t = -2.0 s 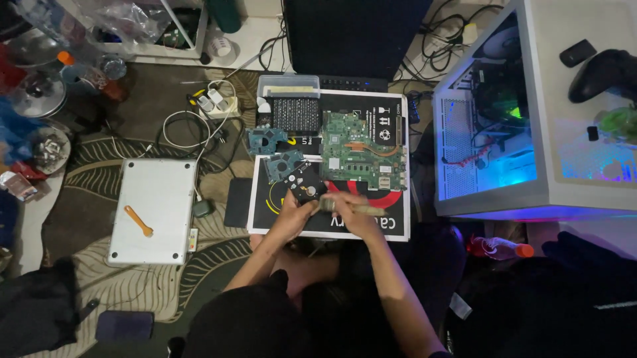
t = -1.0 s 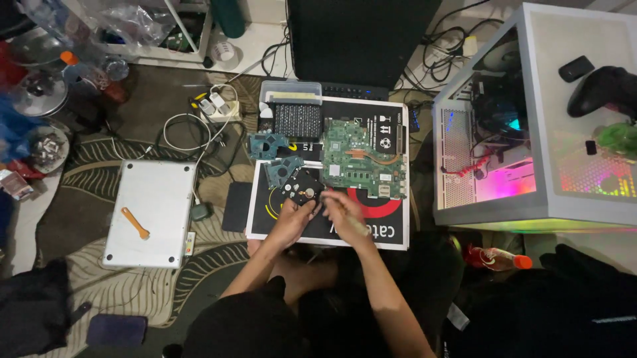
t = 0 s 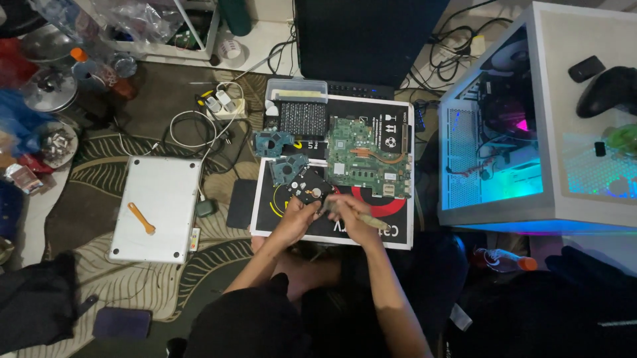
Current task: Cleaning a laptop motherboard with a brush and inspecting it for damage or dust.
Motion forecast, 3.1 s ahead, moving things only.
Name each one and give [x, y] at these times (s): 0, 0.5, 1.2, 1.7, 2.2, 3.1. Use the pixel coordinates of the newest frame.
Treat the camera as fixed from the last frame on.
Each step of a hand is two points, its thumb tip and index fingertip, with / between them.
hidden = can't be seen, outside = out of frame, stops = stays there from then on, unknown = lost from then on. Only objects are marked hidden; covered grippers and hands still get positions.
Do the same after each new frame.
right hand: [339, 201]/[329, 196] [335, 202]/[327, 195] [329, 211]/[321, 203] [337, 203]/[329, 196] [334, 206]/[326, 200] [341, 201]/[331, 196]

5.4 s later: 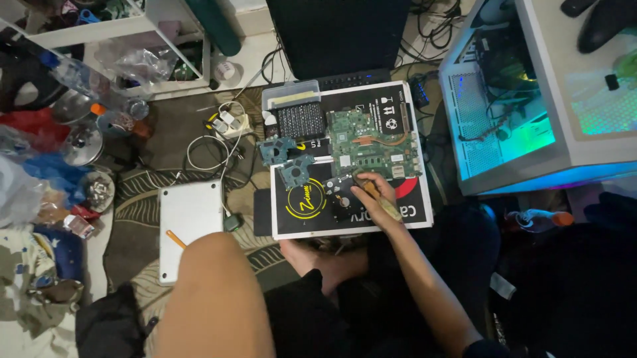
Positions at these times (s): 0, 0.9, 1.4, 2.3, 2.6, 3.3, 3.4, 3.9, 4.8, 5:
black hard drive: [344, 196] [344, 196] [345, 197] [346, 194] [353, 193] [328, 189] stops
wooden-handled brush: [381, 200] [382, 201] [383, 202] [383, 199] [392, 197] [371, 201] [370, 201] [365, 207] stops
right hand: [352, 188]/[360, 176] [352, 190]/[360, 178] [353, 190]/[361, 178] [356, 190]/[363, 177] [362, 186]/[370, 173] [356, 187]/[345, 183] [355, 188]/[345, 185] [348, 195]/[338, 192] [345, 197]/[335, 195] [347, 199]/[338, 197]

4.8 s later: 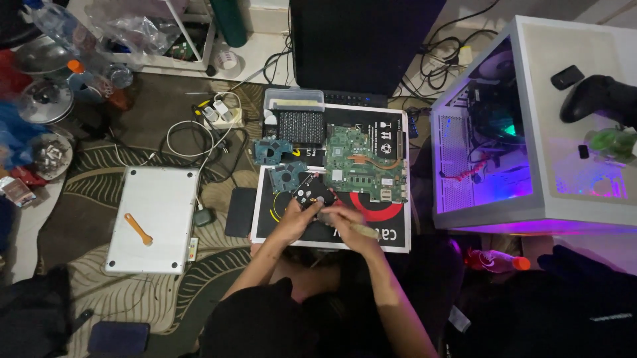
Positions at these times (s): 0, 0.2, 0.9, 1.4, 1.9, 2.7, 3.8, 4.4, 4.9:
right hand: [332, 210]/[323, 207] [334, 212]/[326, 209] [340, 206]/[330, 204] [336, 210]/[328, 208] [344, 202]/[333, 199] [336, 207]/[326, 205] [331, 215]/[322, 214] [330, 214]/[322, 212] [339, 208]/[331, 201]

